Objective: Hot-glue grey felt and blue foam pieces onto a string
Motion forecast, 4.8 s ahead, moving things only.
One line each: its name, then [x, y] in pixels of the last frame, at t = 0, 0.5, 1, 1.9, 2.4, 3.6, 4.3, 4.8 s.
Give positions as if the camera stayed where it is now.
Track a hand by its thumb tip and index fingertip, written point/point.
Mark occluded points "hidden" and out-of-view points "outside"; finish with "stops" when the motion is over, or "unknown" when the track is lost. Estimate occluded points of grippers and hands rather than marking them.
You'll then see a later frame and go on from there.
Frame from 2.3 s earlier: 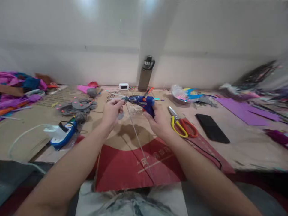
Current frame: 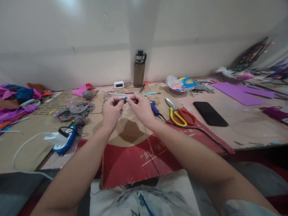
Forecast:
blue hot glue gun: [153, 107] [153, 107] [153, 107] [153, 107] [153, 107] [153, 107] [147, 106] [144, 89]
small grey felt piece: [125, 100] [126, 100] [133, 101] [128, 106] [131, 106] [125, 99] [119, 97] [115, 96]
grey string: [148, 139] [149, 138] [153, 138] [152, 141] [154, 141] [150, 140] [138, 140] [134, 138]
left hand: [124, 100]/[123, 101] [125, 102]/[124, 102] [128, 103]/[130, 102] [127, 107]/[127, 108] [131, 106]/[130, 109] [126, 100]/[125, 101] [120, 97]/[119, 98] [117, 96]/[116, 98]
right hand: [128, 99]/[131, 104] [128, 99]/[131, 101] [135, 100]/[136, 102] [131, 105]/[130, 107] [135, 104]/[135, 107] [131, 104]/[131, 108] [149, 110]/[152, 110] [143, 100]/[140, 95]

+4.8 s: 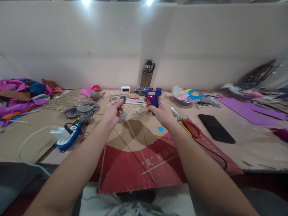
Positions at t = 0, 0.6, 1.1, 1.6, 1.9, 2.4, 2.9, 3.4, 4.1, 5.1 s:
blue hot glue gun: [152, 95] [144, 100] [143, 100] [143, 100] [143, 100] [145, 99] hidden hidden hidden hidden
small grey felt piece: [123, 99] [123, 99] [124, 99] [124, 99] [124, 98] [123, 98] [126, 98] [132, 101] [136, 104] [136, 105]
grey string: [136, 143] [136, 144] [136, 143] [136, 143] [136, 143] [137, 143] [137, 147] [148, 147] [154, 148] [153, 147]
left hand: [124, 99]/[123, 101] [124, 100]/[123, 101] [125, 100]/[124, 102] [125, 100]/[125, 103] [125, 100]/[125, 102] [124, 99]/[123, 101] [127, 100]/[126, 99] [132, 103]/[132, 102] [136, 106]/[136, 106] [137, 107]/[135, 108]
right hand: [149, 106]/[146, 101] [142, 110]/[140, 106] [142, 110]/[140, 106] [142, 110]/[139, 104] [142, 110]/[140, 104] [143, 110]/[141, 106] unknown

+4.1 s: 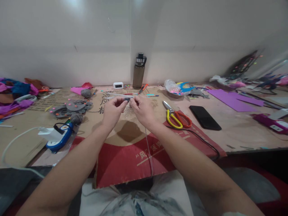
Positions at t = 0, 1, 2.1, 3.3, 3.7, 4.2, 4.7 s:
small grey felt piece: [128, 100] [127, 100] [130, 100] [130, 102] [133, 103] [131, 104] [129, 104]
grey string: [147, 141] [146, 140] [150, 141] [150, 141] [151, 142] [152, 145] [150, 142]
left hand: [127, 102]/[127, 101] [128, 102]/[127, 103] [129, 102]/[128, 104] [130, 103]/[131, 104] [132, 105]/[134, 106] [130, 109]/[134, 108] [128, 105]/[129, 106]
right hand: [131, 98]/[133, 107] [130, 100]/[129, 106] [134, 101]/[133, 102] [133, 101]/[132, 106] [134, 101]/[135, 106] [131, 104]/[132, 107] [132, 104]/[132, 106]

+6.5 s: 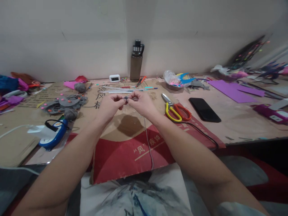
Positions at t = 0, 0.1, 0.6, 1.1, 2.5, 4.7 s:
small grey felt piece: [126, 99] [124, 98] [124, 95] [128, 95] [84, 87] hidden
grey string: [148, 137] [147, 137] [146, 137] [147, 136] [150, 132] [141, 137]
left hand: [126, 100]/[126, 102] [125, 99]/[124, 101] [125, 97]/[124, 97] [129, 98]/[128, 98] [86, 88]/[84, 88] unknown
right hand: [128, 100]/[130, 101] [127, 100]/[128, 101] [128, 95]/[130, 98] [129, 97]/[132, 98] [138, 103]/[139, 105] [129, 118]/[133, 120]

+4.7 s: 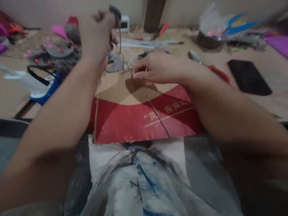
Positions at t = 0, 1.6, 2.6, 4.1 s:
small grey felt piece: hidden [116, 32] [112, 22] [116, 30]
grey string: [150, 102] [141, 99] [139, 97] [140, 99]
scissors with yellow and red handles: [209, 68] [209, 68] [156, 30] [160, 43]

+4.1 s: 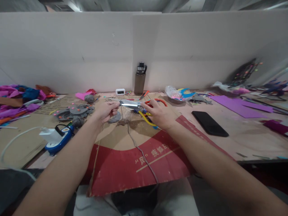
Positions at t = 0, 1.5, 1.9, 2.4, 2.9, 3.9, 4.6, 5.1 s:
blue hot glue gun: [141, 110] [141, 110] [141, 110] [141, 110] [141, 110] [141, 110] [141, 110] [147, 112]
small grey felt piece: [120, 103] [118, 106] [119, 106] [122, 105] [132, 110] [140, 115] [136, 110] [134, 108]
scissors with yellow and red handles: [144, 110] [142, 112] [142, 113] [163, 107] [178, 119] stops
left hand: [121, 103]/[119, 106] [117, 103]/[116, 105] [118, 103]/[115, 106] [122, 100]/[123, 107] [132, 105]/[129, 112] [143, 116]/[140, 123] [138, 110]/[135, 113] [135, 108]/[132, 109]
right hand: [148, 113]/[141, 104] [145, 115]/[139, 108] [146, 117]/[140, 109] [164, 110]/[164, 105] [159, 103]/[157, 103] [149, 104]/[151, 107] [146, 105]/[146, 110] [148, 109]/[149, 112]

